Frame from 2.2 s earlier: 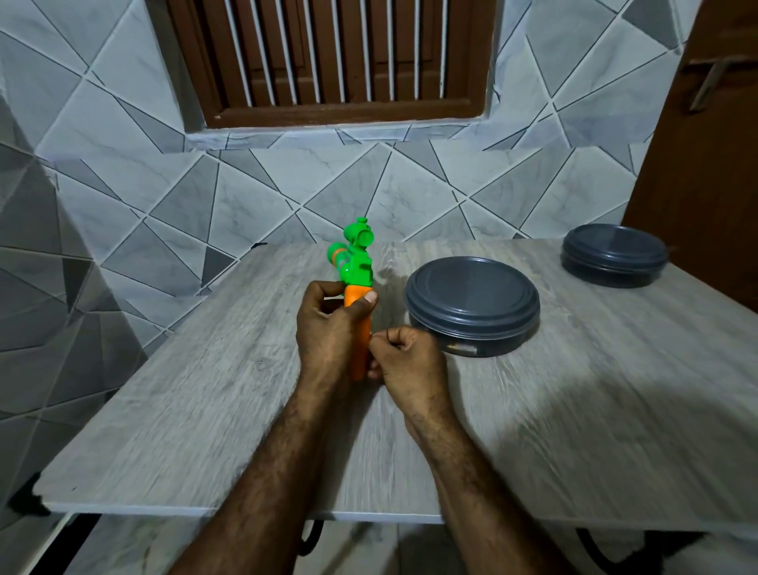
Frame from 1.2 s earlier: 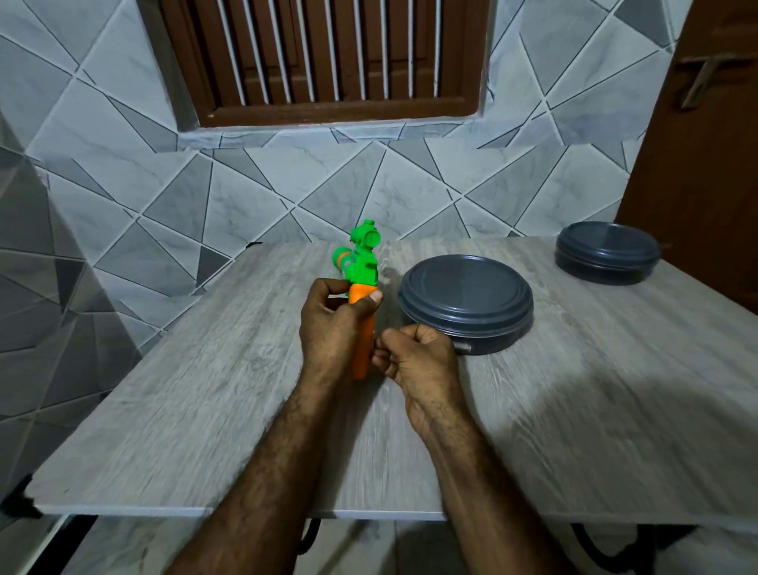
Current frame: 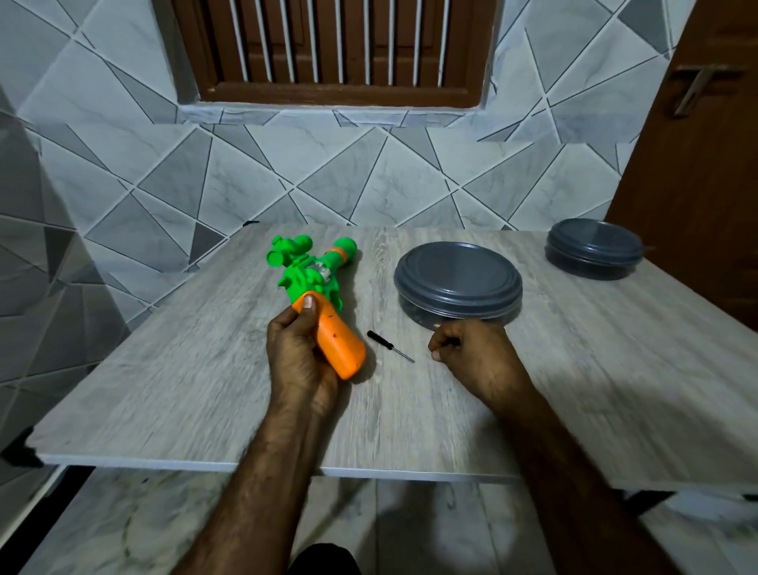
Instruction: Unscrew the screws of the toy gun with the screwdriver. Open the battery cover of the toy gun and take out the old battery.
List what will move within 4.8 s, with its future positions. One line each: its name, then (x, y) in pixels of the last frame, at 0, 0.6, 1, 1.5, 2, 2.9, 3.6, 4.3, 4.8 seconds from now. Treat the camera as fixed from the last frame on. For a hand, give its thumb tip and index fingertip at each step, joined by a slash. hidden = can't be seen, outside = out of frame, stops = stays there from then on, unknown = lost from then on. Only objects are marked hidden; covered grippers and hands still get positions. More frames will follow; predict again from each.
green and orange toy gun: (314, 288) (305, 296) (292, 293) (279, 293) (279, 295) (275, 286) stops
small black screwdriver: (390, 345) (390, 345) (390, 345) (390, 345) (390, 345) (390, 345) hidden hidden (302, 284)
orange battery cover: (343, 349) (346, 347) (331, 331) (313, 337) (298, 336) (302, 363) (315, 377) stops
left hand: (313, 300)/(316, 293) (312, 309)/(317, 301) (301, 313)/(311, 306) (286, 309)/(301, 306) (280, 311)/(301, 310) (276, 305)/(269, 310) (277, 297)/(269, 303) (318, 323)/(282, 314) (324, 339)/(277, 315)
right hand: (435, 350)/(427, 346) (392, 326)/(387, 322) (306, 345)/(322, 319) (299, 342)/(301, 326) (289, 343)/(294, 328) (283, 382)/(293, 352) (314, 344)/(313, 338) (376, 333)/(363, 323) (317, 283)/(326, 277)

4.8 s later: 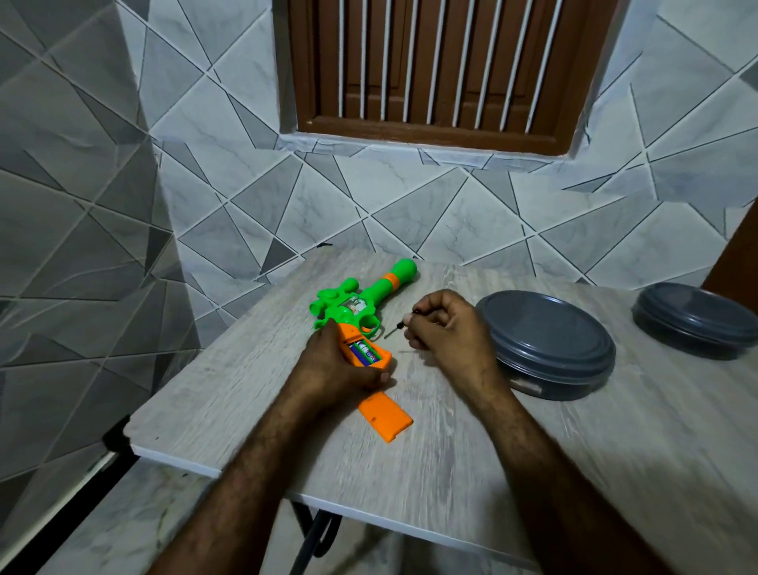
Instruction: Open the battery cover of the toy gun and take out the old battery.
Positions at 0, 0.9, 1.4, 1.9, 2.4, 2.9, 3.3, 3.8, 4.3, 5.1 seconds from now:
green and orange toy gun: (354, 312) (346, 310) (340, 307) (341, 309) (355, 309) (358, 308) (359, 309) (360, 311) (346, 310) (338, 310)
small black screwdriver: (402, 325) (348, 316) (346, 305) (349, 305) (366, 305) (399, 319) (425, 329) (389, 323) (346, 316) (339, 319)
blue AA battery: (368, 351) (368, 351) (368, 351) (366, 346) (364, 344) (365, 346) (426, 367) (392, 375) stops
left hand: (400, 378)/(352, 343) (382, 373)/(349, 343) (377, 366)/(343, 330) (383, 370)/(350, 324) (383, 375)/(358, 329) (388, 375)/(358, 329) (384, 375)/(349, 324) (380, 374)/(347, 322) (382, 379)/(340, 322) (379, 377)/(339, 321)
right hand: (402, 320)/(411, 315) (359, 318)/(359, 308) (345, 300)/(347, 293) (344, 289)/(341, 284) (372, 296)/(370, 294) (353, 323)/(365, 326) (411, 352)/(432, 340) (423, 329)/(437, 344) (359, 304)/(355, 300) (350, 307)/(339, 295)

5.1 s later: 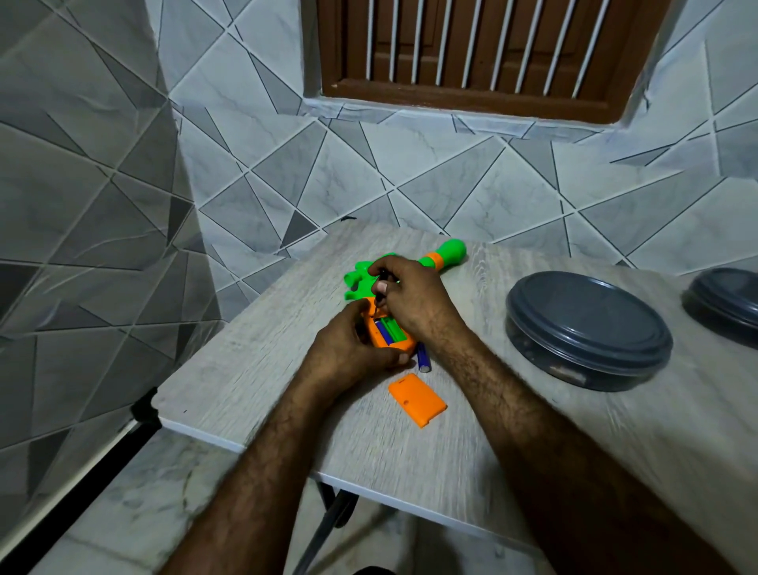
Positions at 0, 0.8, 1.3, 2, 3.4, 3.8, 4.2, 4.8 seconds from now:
green and orange toy gun: (368, 287) (368, 288) (376, 285) (390, 282) (394, 284) (391, 285) (375, 286) (369, 286)
right hand: (381, 283)/(369, 270) (382, 282)/(365, 273) (385, 263)/(368, 261) (379, 321)/(384, 308) (390, 324)/(372, 316) (409, 303)/(390, 304) (391, 285)/(380, 272) (392, 297)/(377, 287)

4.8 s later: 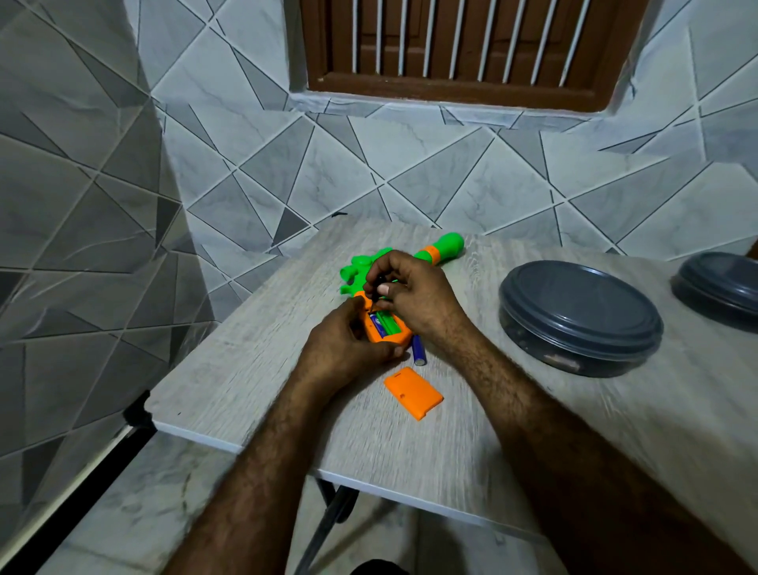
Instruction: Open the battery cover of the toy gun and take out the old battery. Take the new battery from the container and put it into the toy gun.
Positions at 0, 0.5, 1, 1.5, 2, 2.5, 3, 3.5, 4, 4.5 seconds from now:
green and orange toy gun: (361, 281) (360, 282) (370, 283) (383, 283) (387, 281) (388, 282) (389, 281) stops
small black screwdriver: (375, 295) (371, 293) (381, 281) (394, 284) hidden hidden hidden (518, 368) hidden hidden
blue AA battery: (378, 325) (378, 325) (382, 321) (383, 320) (405, 310) (438, 351) stops
left hand: (404, 347)/(360, 293) (405, 347)/(364, 292) (408, 351)/(365, 293) (413, 348)/(388, 317) (413, 349)/(387, 313) stops
right hand: (386, 291)/(370, 281) (375, 277)/(359, 270) (389, 263)/(371, 253) (404, 276)/(395, 275) (400, 290)/(410, 290) (420, 328)/(439, 315) (468, 289)/(467, 303) (490, 337)/(509, 333) (518, 338)/(516, 330) (515, 349)/(509, 333)

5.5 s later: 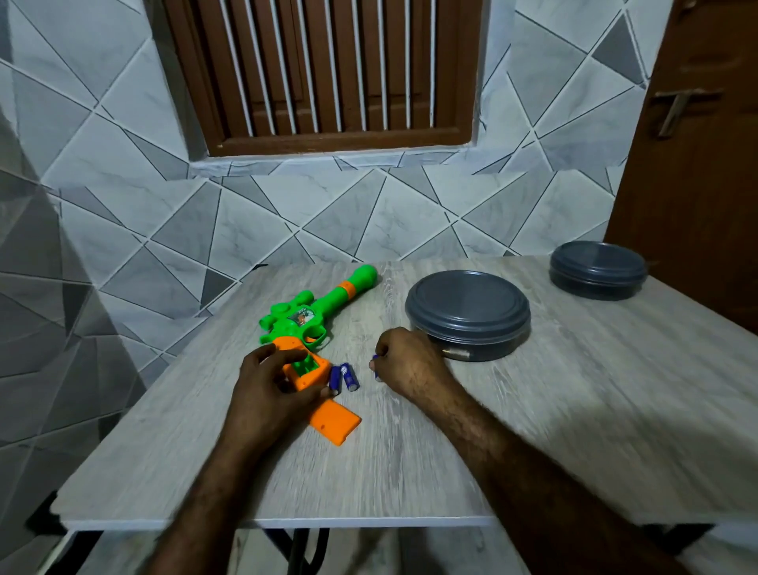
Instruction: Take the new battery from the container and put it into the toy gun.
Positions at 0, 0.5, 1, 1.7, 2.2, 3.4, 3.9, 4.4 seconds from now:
left hand: (327, 390)/(306, 351) (332, 391)/(310, 351) (341, 384)/(340, 340) (361, 386)/(350, 357) (367, 387)/(350, 357) (530, 295)/(544, 299) (626, 276)/(613, 272) (596, 240)/(573, 242)
right hand: (369, 358)/(378, 353) (368, 363)/(375, 355) (362, 367)/(366, 357) (342, 376)/(367, 361) (347, 368)/(364, 359) (528, 281)/(527, 283) (626, 268)/(628, 267) (638, 250)/(647, 262)

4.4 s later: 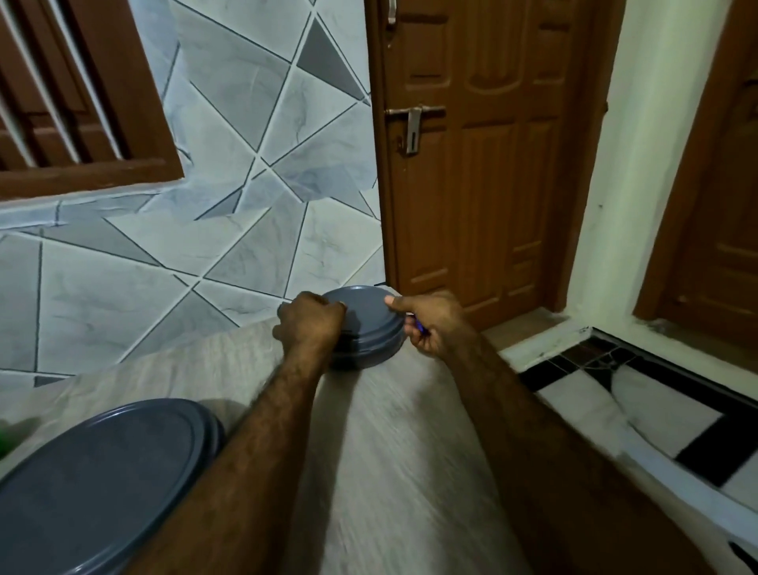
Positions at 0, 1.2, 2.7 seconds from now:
small round grey container lid: (361, 312) (356, 310) (337, 307)
left hand: (337, 296)/(319, 300) (322, 315)/(310, 314) (304, 315)/(292, 318)
right hand: (384, 301)/(396, 314) (393, 310)/(402, 324) (371, 287)/(376, 291)

